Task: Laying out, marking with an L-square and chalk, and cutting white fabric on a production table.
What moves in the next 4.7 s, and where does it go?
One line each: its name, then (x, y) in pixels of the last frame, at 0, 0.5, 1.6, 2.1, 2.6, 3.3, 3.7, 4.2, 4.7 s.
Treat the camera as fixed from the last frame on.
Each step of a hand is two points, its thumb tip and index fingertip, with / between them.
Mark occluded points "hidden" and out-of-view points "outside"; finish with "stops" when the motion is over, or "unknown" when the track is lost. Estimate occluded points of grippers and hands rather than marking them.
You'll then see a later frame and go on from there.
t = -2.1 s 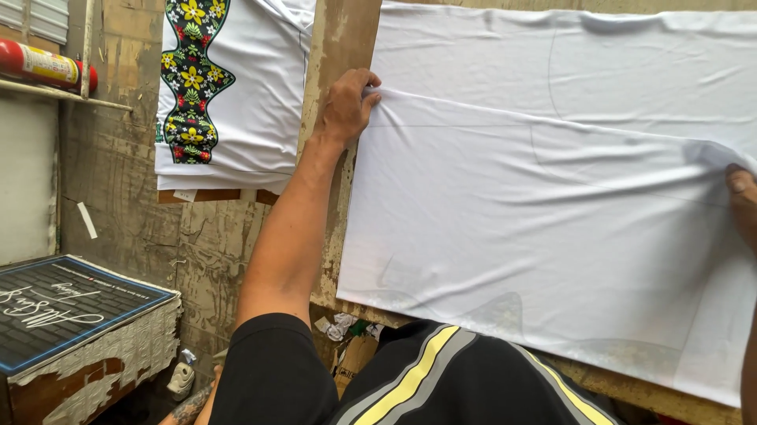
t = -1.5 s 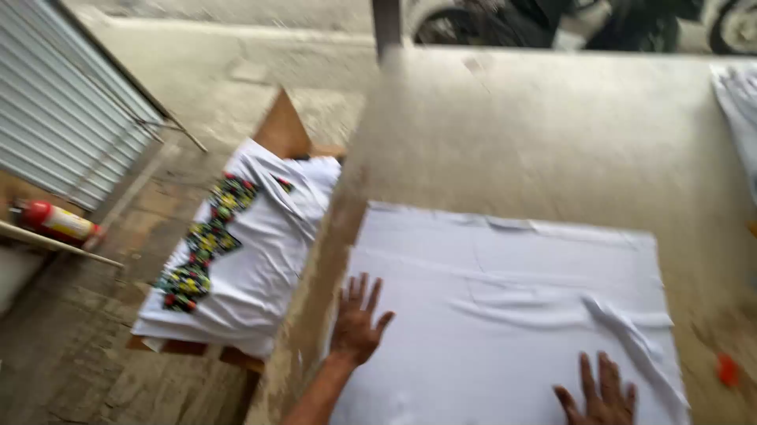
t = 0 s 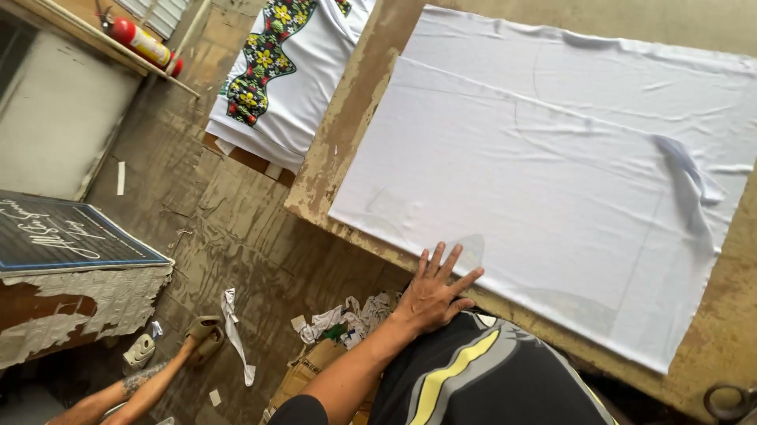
plain white folded fabric: (544, 183) (515, 172) stops
metal L-square ruler: hidden hidden (535, 121) (523, 297) (501, 281) (494, 285) (494, 287) (472, 281) (456, 277)
left hand: (476, 302)/(483, 269) (599, 292)/(606, 243) (371, 214)/(369, 181) (384, 254)/(408, 221) (320, 202)/(314, 190) (315, 202)/(306, 197) (317, 205)/(307, 201) (316, 203)/(305, 195) (314, 200)/(303, 195)

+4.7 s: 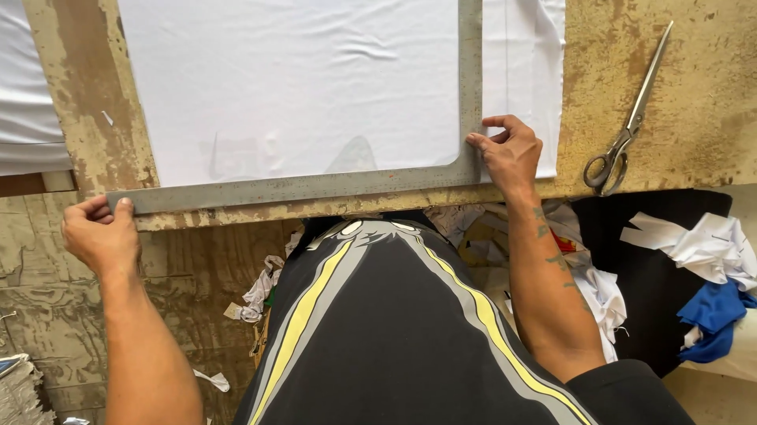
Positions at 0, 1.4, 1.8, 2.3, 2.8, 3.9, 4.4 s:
metal L-square ruler: (349, 184) (361, 183) (360, 186) (357, 185) (352, 188) (217, 198) (215, 198)
red-orange tailor's chalk: hidden outside (492, 1) (488, 11) (488, 222) (430, 172) (417, 171)
left hand: (124, 197)/(101, 199) (456, 162)/(463, 97) (459, 164)/(468, 97) (462, 167)/(470, 95) (465, 168)/(472, 91) (257, 207)/(262, 180) (254, 208)/(260, 183)
right hand: (467, 134)/(483, 122) outside outside (490, 8)/(493, 7) (492, 213)/(491, 214) (428, 171)/(438, 174) (415, 173)/(423, 174)

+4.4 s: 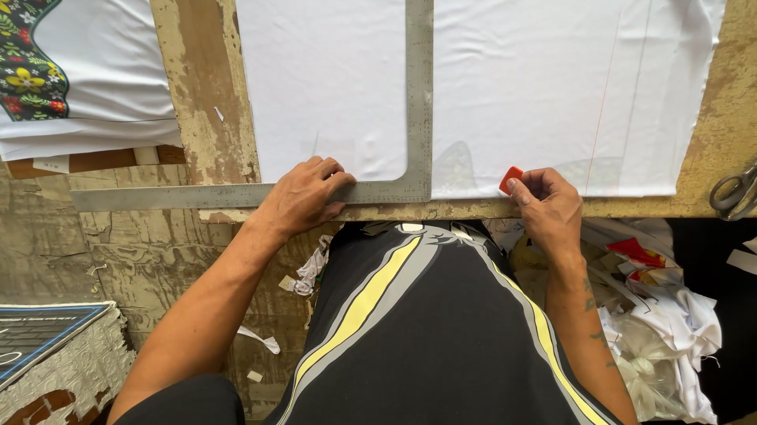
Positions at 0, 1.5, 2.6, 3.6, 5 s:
metal L-square ruler: (305, 194) (295, 193) (297, 192) (455, 26) (468, 25)
red-orange tailor's chalk: (511, 179) outside outside hidden hidden
left hand: (339, 206)/(348, 182) (339, 201)/(345, 184) (332, 201)/(341, 183) (352, 51)/outside (441, 70)/(435, 21)
right hand: (511, 182)/(519, 184) (455, 5)/outside outside (605, 65)/(614, 99) (591, 64)/(610, 91)

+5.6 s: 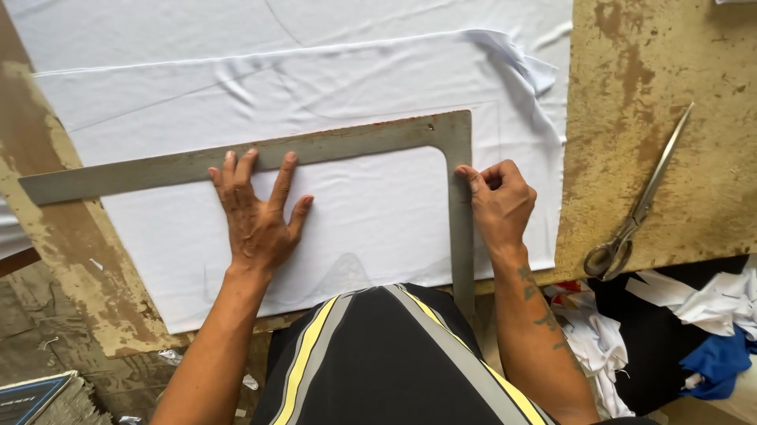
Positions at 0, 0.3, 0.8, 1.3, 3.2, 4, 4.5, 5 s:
metal L-square ruler: (313, 146) (315, 147) (317, 146) (325, 148) (321, 144) (229, 45) outside (167, 18)
red-orange tailor's chalk: hidden hidden hidden (457, 132) hidden hidden (324, 220) (329, 197)
left hand: (310, 197)/(294, 158) (311, 196)/(296, 156) (309, 196)/(293, 158) (311, 197)/(289, 159) (316, 195)/(288, 151) (335, 270)/(322, 198) (155, 179)/(150, 148) (159, 157)/(151, 129)
right hand: (459, 165)/(481, 183) (464, 162)/(481, 182) (460, 163)/(480, 183) (453, 134)/(453, 123) (573, 246)/(565, 241) (358, 274)/(368, 262) (320, 216)/(327, 203) (335, 193)/(337, 187)

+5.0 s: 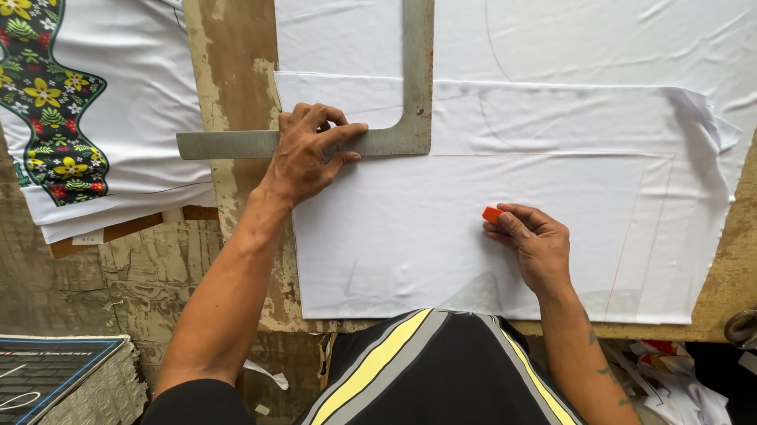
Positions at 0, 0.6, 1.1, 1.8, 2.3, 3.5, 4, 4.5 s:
metal L-square ruler: (418, 41) (421, 52) (416, 61) (416, 63) (415, 63) outside outside (361, 204)
red-orange tailor's chalk: (492, 216) (497, 212) (446, 133) (441, 162) (433, 116) outside hidden hidden
left hand: (361, 156)/(366, 130) (362, 157)/(366, 130) (362, 158)/(368, 133) (358, 159)/(365, 132) (358, 160)/(365, 133) (357, 164)/(365, 133) (442, 234)/(429, 179) (271, 252)/(264, 228)
right hand: (503, 213)/(501, 208) (507, 208)/(505, 210) (450, 134)/(456, 138) (440, 164)/(458, 174) (453, 116)/(436, 115) outside (542, 126)/(512, 132) unknown

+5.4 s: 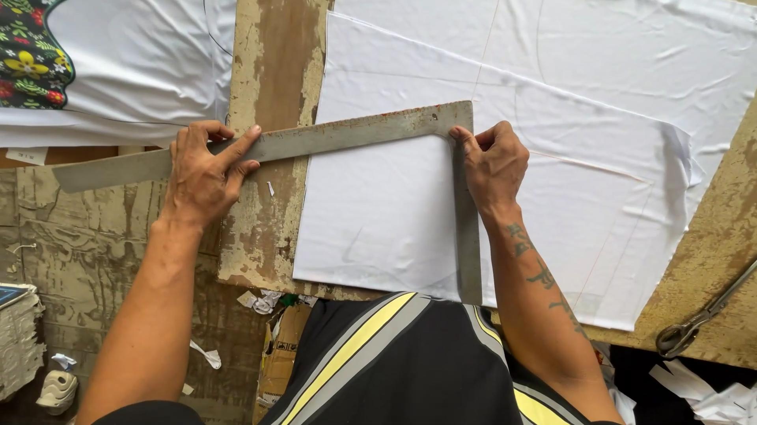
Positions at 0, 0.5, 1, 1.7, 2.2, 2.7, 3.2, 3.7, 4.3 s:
red-orange tailor's chalk: hidden hidden hidden hidden hidden hidden (547, 148) (423, 108) (318, 112)
left hand: (255, 159)/(258, 128) (255, 154)/(260, 128) (255, 156)/(261, 126) (252, 149)/(259, 123) (255, 146)/(262, 121) (254, 148)/(261, 120) (396, 172)/(386, 130) (416, 180)/(396, 129) (416, 188)/(387, 129)
right hand: (457, 126)/(477, 145) (458, 123)/(483, 144) (459, 125)/(485, 150) (454, 126)/(476, 146) (456, 126)/(483, 145) (457, 123)/(481, 143) (551, 150)/(558, 131) (420, 108)/(424, 92) (337, 104)/(319, 110)

